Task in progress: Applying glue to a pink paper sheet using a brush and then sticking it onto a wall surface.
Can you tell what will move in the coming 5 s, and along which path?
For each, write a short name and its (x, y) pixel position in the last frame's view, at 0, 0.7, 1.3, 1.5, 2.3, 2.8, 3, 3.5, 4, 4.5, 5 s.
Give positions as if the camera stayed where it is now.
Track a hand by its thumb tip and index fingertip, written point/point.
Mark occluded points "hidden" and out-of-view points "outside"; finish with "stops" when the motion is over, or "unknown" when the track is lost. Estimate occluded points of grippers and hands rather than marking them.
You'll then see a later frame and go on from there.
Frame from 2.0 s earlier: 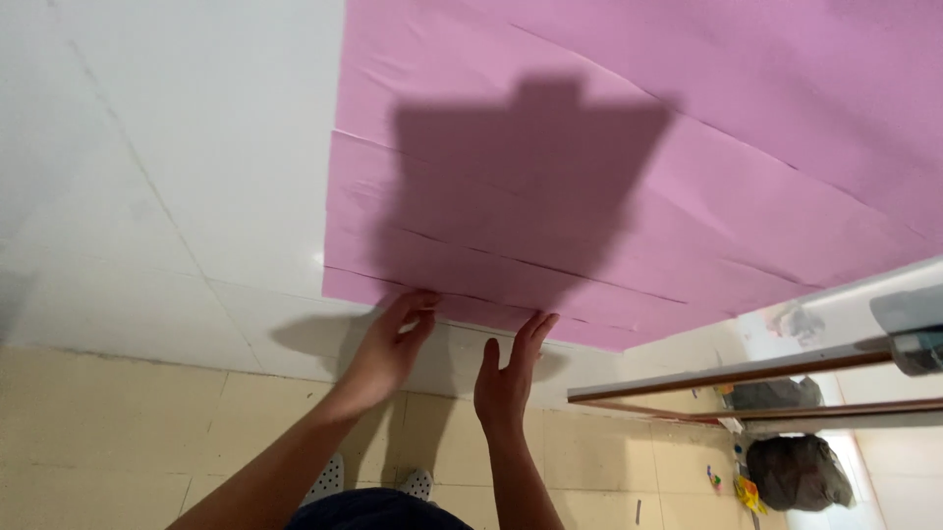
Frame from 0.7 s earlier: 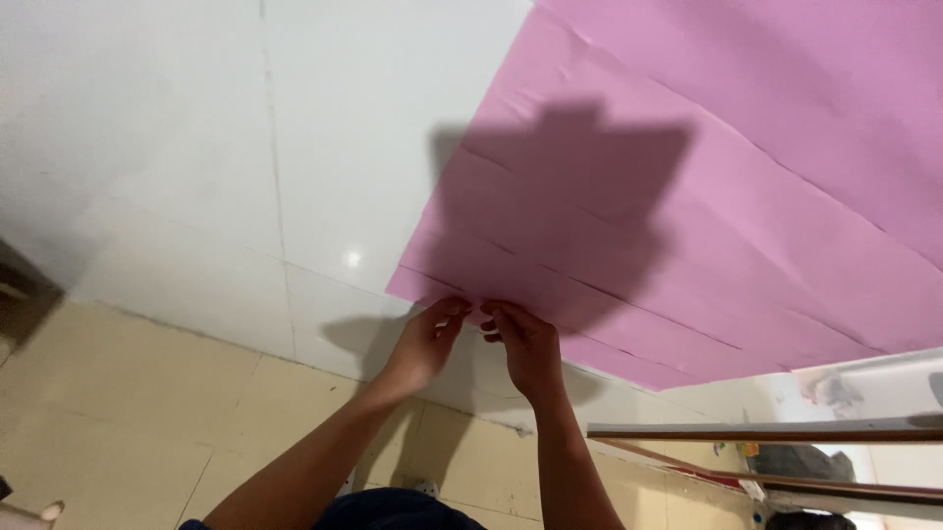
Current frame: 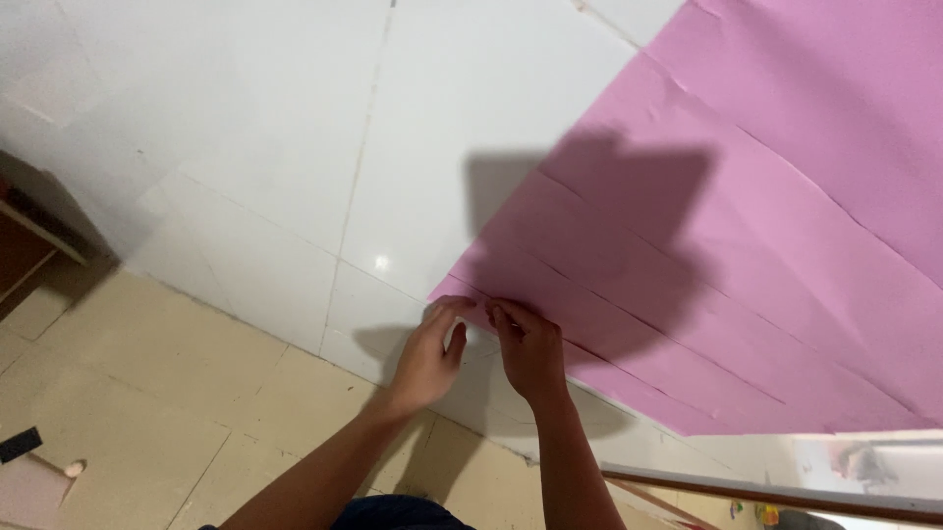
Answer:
pink paper sheet: (729, 243) (710, 254) (687, 258) (687, 258) (674, 266) (680, 264) (680, 264) (670, 268) (667, 262) (651, 265) (631, 245)
left hand: (464, 324)/(476, 301) (448, 336)/(461, 299) (446, 338)/(456, 295) (454, 333)/(462, 289) (443, 303)/(435, 292) (429, 306)/(432, 293) (421, 345)/(409, 322) (429, 319)/(434, 301) (446, 339)/(445, 320) (523, 363)/(521, 345) (591, 397)/(587, 381)
right hand: (499, 312)/(490, 302) (463, 299)/(451, 291) (487, 325)/(471, 319) (495, 334)/(487, 329) (492, 324)/(482, 316) (466, 365)/(470, 353) (453, 358)/(457, 346) (469, 337)/(480, 328) (503, 365)/(511, 366) (552, 380)/(558, 379) (579, 397)/(579, 386)

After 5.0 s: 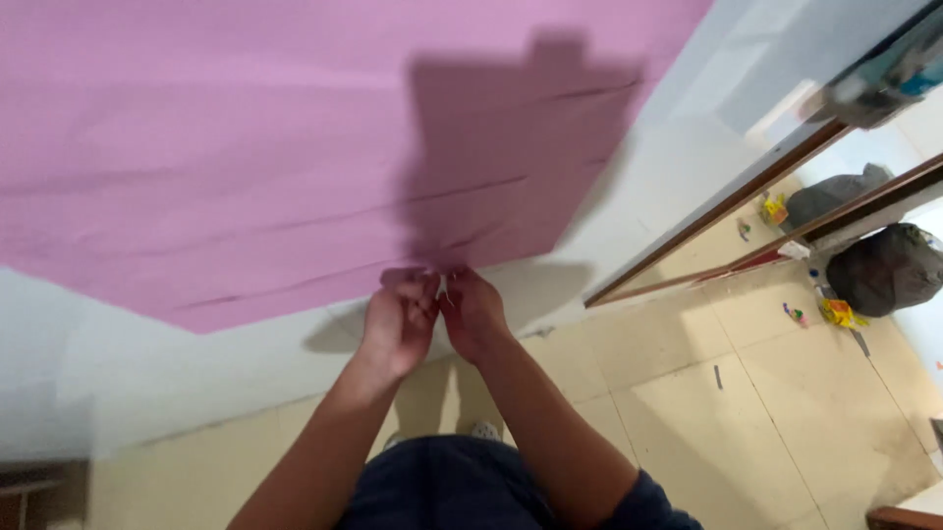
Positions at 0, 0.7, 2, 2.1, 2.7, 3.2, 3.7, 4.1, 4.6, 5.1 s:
pink paper sheet: (317, 132) (367, 129) (463, 160) (461, 155) (456, 146) (440, 135) (393, 111) (327, 27) outside outside
left hand: (424, 294)/(412, 282) (472, 279)/(469, 269) (526, 253)/(561, 237) (516, 255)/(556, 239) (507, 262)/(547, 241) (529, 263)/(561, 238) (465, 304)/(474, 293) (418, 279)/(424, 280) (395, 224)/(396, 159) (317, 200)/(280, 117)
right hand: (458, 287)/(463, 274) (516, 286)/(536, 249) (516, 292)/(547, 254) (517, 290)/(547, 254) (523, 292)/(550, 254) (526, 291)/(552, 257) (539, 257)/(551, 271) (540, 255)/(556, 274) (464, 203)/(481, 135) (416, 187)/(421, 94)

